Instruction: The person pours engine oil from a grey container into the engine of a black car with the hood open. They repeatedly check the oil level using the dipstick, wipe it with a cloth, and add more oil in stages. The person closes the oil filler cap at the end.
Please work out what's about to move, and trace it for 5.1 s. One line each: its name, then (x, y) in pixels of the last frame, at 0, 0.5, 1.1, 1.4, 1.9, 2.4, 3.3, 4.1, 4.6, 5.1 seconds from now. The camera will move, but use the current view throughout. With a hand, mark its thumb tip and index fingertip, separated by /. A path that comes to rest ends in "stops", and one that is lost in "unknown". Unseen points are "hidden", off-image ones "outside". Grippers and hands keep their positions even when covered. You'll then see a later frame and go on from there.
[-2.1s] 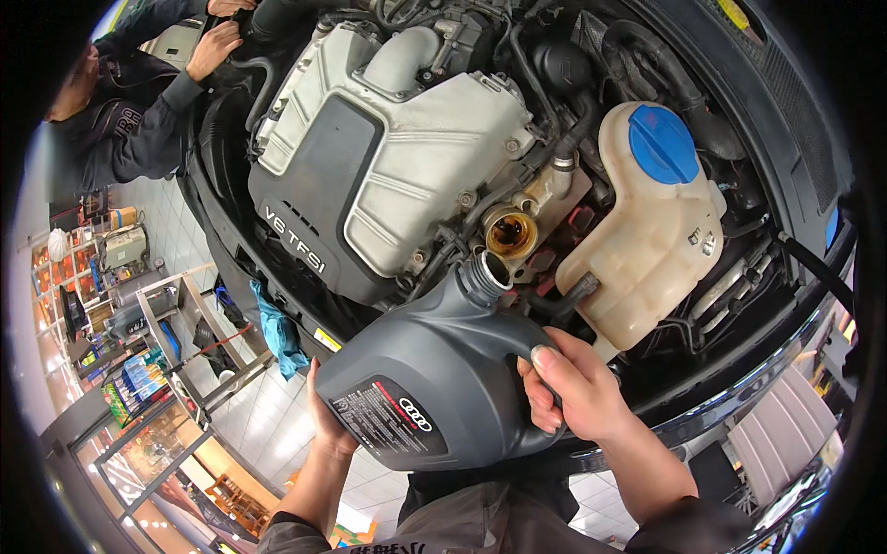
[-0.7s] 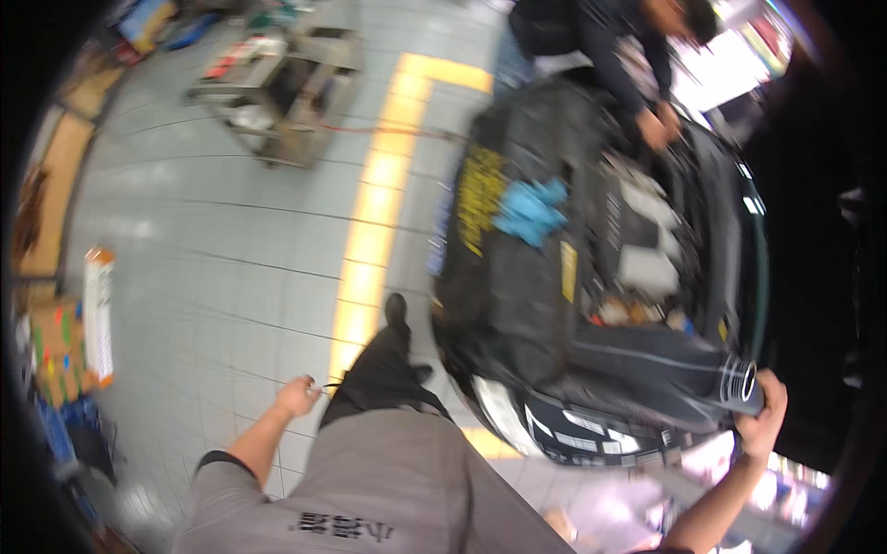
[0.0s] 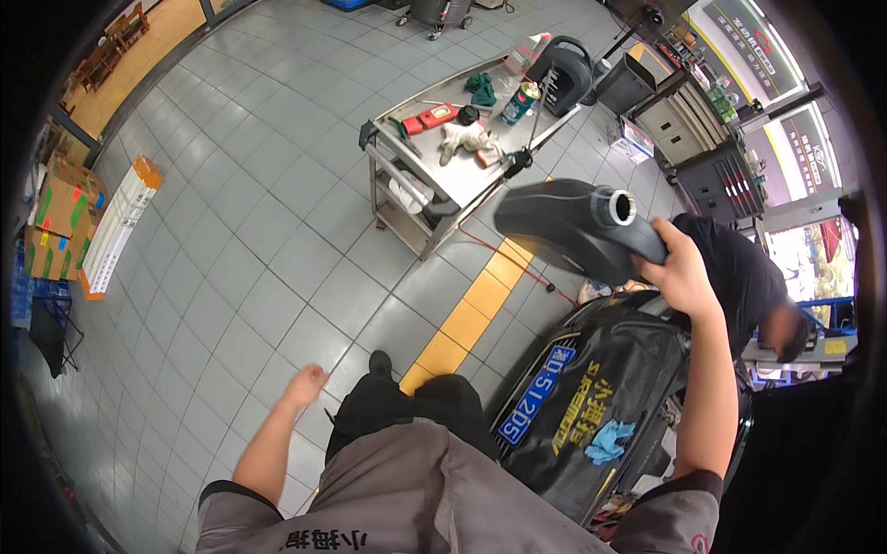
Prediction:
grey engine oil container: (579, 231) (505, 149) (495, 132) (498, 117) (503, 127) (509, 128) (499, 123) stops
dark green cloth: (480, 89) (480, 89) (480, 89) (480, 89) (480, 89) (480, 89) (480, 89) (423, 291) (466, 452) (555, 518)
stained white rag: (468, 141) (468, 141) (521, 115) (520, 113) (520, 113) (520, 113) (520, 113) (520, 113) hidden hidden
left hand: (327, 374)/(321, 371) (434, 177)/(436, 164) (528, 130)/(533, 127) (380, 98)/(385, 98) (297, 356)/(303, 364) (296, 444)/(297, 445) (449, 109)/(454, 91) (440, 237)/(479, 237) (499, 498)/(514, 498) (596, 534)/(597, 531)
right hand: (645, 268)/(649, 248) (572, 137)/(547, 121) (533, 98)/(529, 91) (544, 95)/(530, 89) (544, 95)/(535, 83) (556, 90)/(539, 78) (553, 188)/(561, 166) (444, 316)/(457, 297) (460, 492)/(478, 488) (571, 535)/(581, 533)

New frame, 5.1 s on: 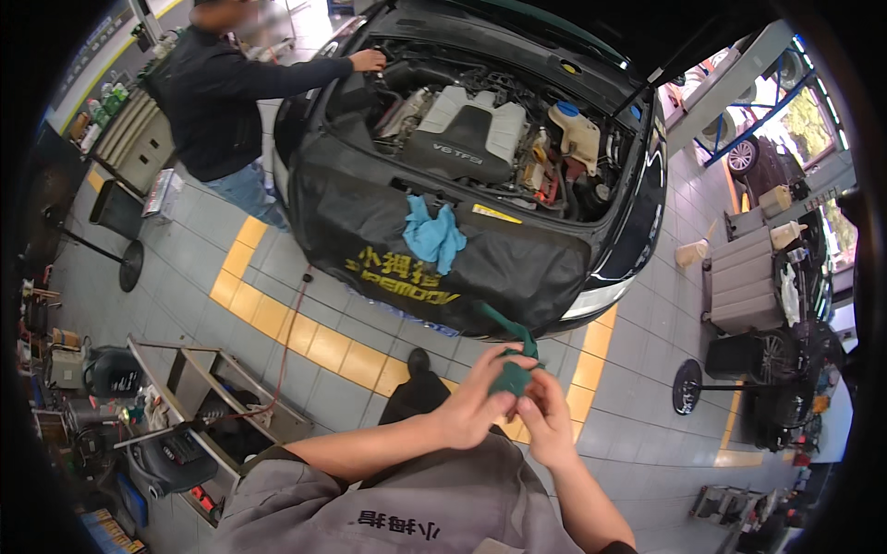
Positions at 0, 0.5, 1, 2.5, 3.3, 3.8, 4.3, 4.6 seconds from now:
dark green cloth: (513, 368) (472, 288) (408, 480) (427, 449) (531, 261) (464, 312) (385, 316) (363, 328)
dipstick with orange handle: (538, 198) (538, 198) (528, 213) (606, 167) (630, 248) (534, 317) (641, 341) (659, 336)
left hand: (509, 395)/(519, 357) (482, 265)/(483, 263) (433, 443)/(431, 443) (444, 425)/(441, 424) (525, 254)/(521, 221) (439, 311)/(448, 290) (345, 343)/(348, 306) (323, 349)/(328, 317)
right hand: (518, 400)/(522, 374) (543, 261)/(534, 252) (531, 219)/(534, 223) (607, 167)/(610, 176) (639, 248)/(632, 263) (536, 320)/(538, 332) (644, 330)/(641, 344) (661, 333)/(661, 346)

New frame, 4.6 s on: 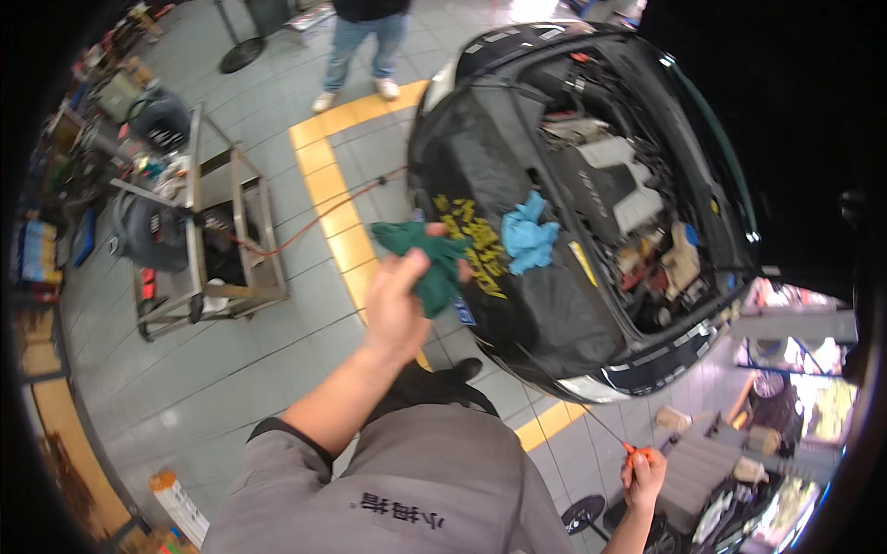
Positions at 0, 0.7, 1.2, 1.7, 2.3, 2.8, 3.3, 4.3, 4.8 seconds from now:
dark green cloth: (427, 260) (372, 231) (555, 355) (582, 304) (609, 304) (615, 274) (599, 264) (682, 345) (629, 323)
dipstick with orange handle: (639, 454) (663, 469) (571, 386) (611, 457) (656, 462) (683, 454) (699, 455) (722, 479) (700, 394)
left hand: (417, 253)/(437, 230) (373, 223)/(378, 211) (550, 360)/(567, 313) (591, 289)/(589, 273) (613, 282)/(612, 270) (621, 255)/(625, 258) (600, 249)/(604, 244) (689, 328)/(689, 342) (633, 308)/(639, 319)
right hand: (641, 454)/(630, 463) (663, 465)/(650, 473) (567, 385)/(556, 391) (614, 454)/(603, 461) (660, 461)/(648, 469) (685, 451)/(675, 462) (704, 452)/(694, 465) (732, 478)/(722, 478) (711, 392)/(697, 399)

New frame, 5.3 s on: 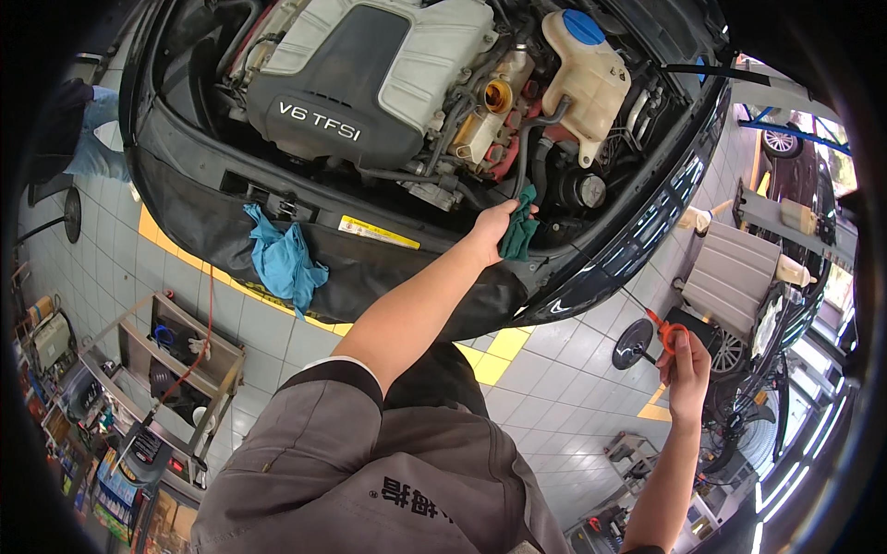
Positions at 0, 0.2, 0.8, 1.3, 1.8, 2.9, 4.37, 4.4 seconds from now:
dark green cloth: (520, 226) (518, 224) (304, 247) (312, 254) (314, 257) (294, 253) (589, 443) (586, 442)
light blue cloth: (284, 260) (284, 260) (284, 260) (284, 260) (284, 260) (293, 266) (542, 477) (536, 476)
dipstick with orange handle: (669, 334) (670, 325) (523, 188) (484, 183) (488, 185) (483, 182) (706, 473) (706, 472)
left hand: (514, 201)/(533, 209) (513, 199)/(532, 206) (293, 224)/(291, 223) (301, 237)/(294, 235) (301, 240)/(294, 237) (285, 248)/(272, 239) (550, 486)/(571, 410) (546, 479)/(568, 412)
right hand: (685, 332)/(666, 340) (682, 317)/(665, 328) (521, 193)/(535, 194) (482, 186)/(496, 188) (483, 188)/(500, 194) (481, 182)/(495, 189) (717, 475)/(712, 468) (717, 475)/(713, 467)

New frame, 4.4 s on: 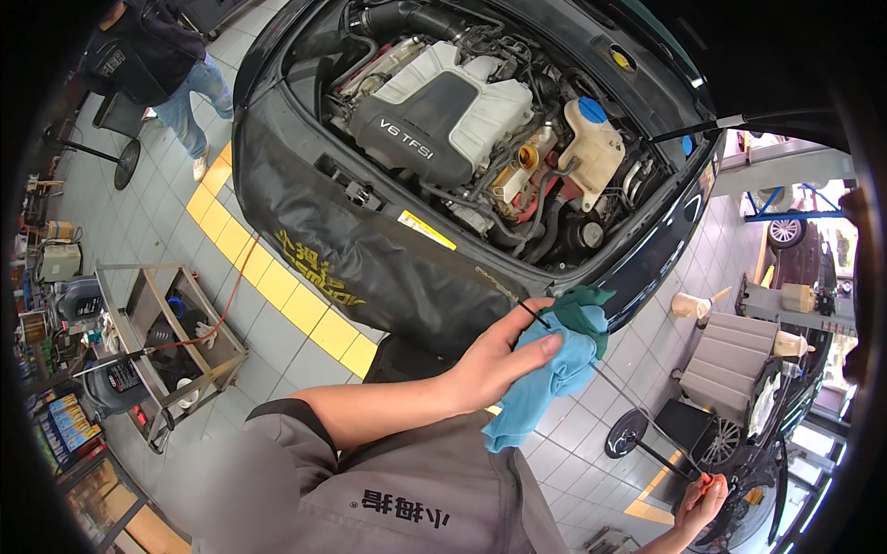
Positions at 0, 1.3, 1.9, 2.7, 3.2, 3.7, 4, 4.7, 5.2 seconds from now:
dark green cloth: (582, 313) (313, 205) stops
light blue cloth: (542, 381) (333, 235) stops
dipstick with orange handle: (707, 482) (683, 391) (662, 334) (660, 312) (665, 301) (664, 293) (649, 293) (515, 221) (507, 224)
left hand: (553, 347)/(566, 309) (324, 228)/(305, 212) (541, 269)/(557, 248) (548, 255)/(556, 249) (549, 250)/(555, 243) (545, 245)/(551, 235) (533, 240)/(540, 230) (402, 303)/(408, 285) (365, 350)/(367, 338)
right hand: (720, 482)/(714, 476) (695, 391)/(685, 392) (676, 341)/(664, 352) (670, 314)/(658, 327) (675, 303)/(664, 318) (666, 291)/(662, 306) (644, 286)/(649, 290) (516, 222)/(523, 226) (504, 224)/(510, 229)

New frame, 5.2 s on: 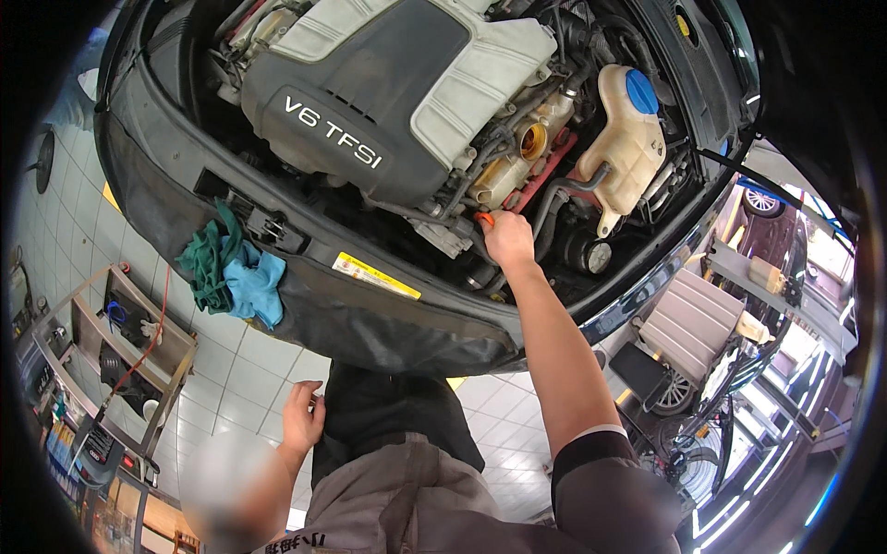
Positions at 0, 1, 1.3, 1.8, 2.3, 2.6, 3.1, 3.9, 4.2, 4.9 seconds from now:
grey engine oil container: (96, 452) (96, 452) (96, 452) (104, 467) hidden outside (342, 417) (448, 277) (453, 269) (460, 261)
dipstick with orange handle: (485, 219) hidden hidden hidden hidden (495, 245) (495, 245) hidden hidden hidden
left hand: (320, 399)/(320, 384) (213, 475)/(214, 469) (207, 459)/(211, 455) (260, 472)/(263, 469) (142, 470)/(146, 461) (152, 459)/(163, 444) (227, 384)/(273, 350) (321, 285)/(352, 254) (323, 287)/(351, 257) (331, 279)/(361, 252)
right hand: (482, 220)/(488, 223) (385, 386)/(382, 373) (137, 464)/(123, 456) (94, 481)/(92, 475) unknown

